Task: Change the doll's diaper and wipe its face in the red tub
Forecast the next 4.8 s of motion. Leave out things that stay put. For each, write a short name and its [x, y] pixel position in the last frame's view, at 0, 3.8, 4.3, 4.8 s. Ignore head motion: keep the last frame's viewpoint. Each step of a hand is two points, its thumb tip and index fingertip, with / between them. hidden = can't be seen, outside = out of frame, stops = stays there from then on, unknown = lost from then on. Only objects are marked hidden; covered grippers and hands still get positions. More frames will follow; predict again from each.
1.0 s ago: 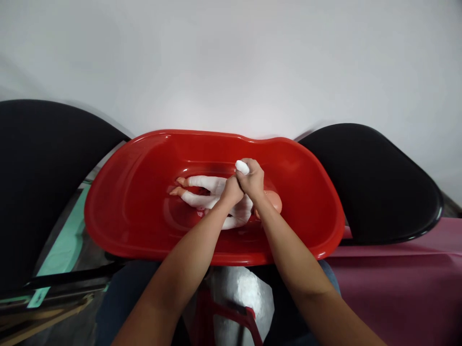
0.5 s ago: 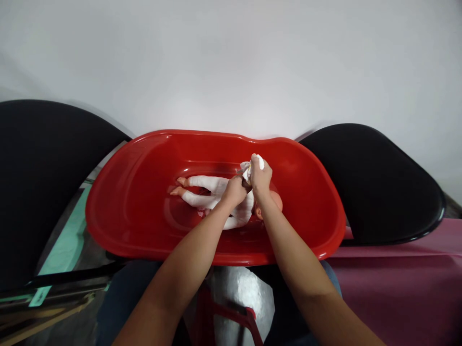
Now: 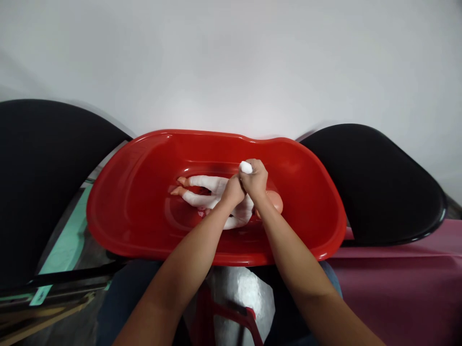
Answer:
left hand: [246, 181]/[248, 182] [243, 164]/[246, 161] [244, 167]/[242, 168] [244, 167]/[240, 171]

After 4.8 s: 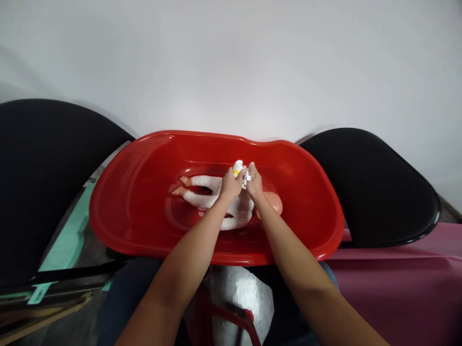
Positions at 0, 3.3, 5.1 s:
white washcloth: [240, 172] [173, 173] [199, 176]
left hand: [245, 168]/[241, 172] [167, 169]/[177, 168] [183, 154]/[195, 160]

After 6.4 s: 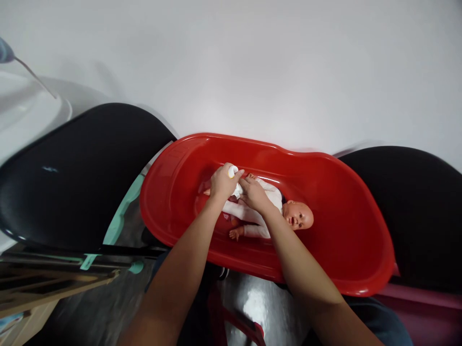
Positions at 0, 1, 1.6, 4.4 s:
right hand: [240, 192]/[236, 182] [241, 183]/[241, 176] stops

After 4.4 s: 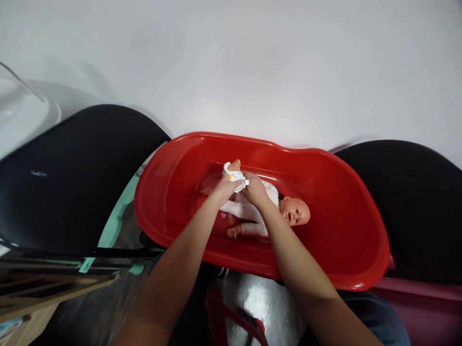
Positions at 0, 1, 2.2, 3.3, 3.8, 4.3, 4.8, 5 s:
white washcloth: [234, 177] [231, 174] hidden [225, 180] [203, 165] [191, 163] [193, 164] [210, 173]
left hand: [244, 181]/[237, 160] [236, 175]/[233, 163] unknown
right hand: [239, 181]/[239, 177] [233, 186]/[234, 178] [230, 187]/[232, 177] [229, 193]/[228, 184] [232, 174]/[237, 167] [222, 176]/[228, 172] [223, 188]/[222, 178] [235, 185]/[239, 173]

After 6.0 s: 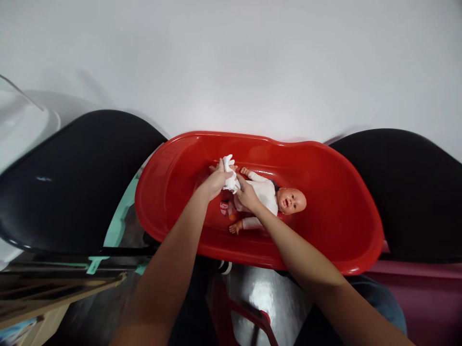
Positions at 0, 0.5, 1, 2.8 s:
left hand: [234, 170]/[228, 154] [233, 176]/[232, 170] [227, 165]/[225, 168] [233, 172]/[226, 175]
right hand: [232, 184]/[230, 172] [229, 191]/[224, 181] stops

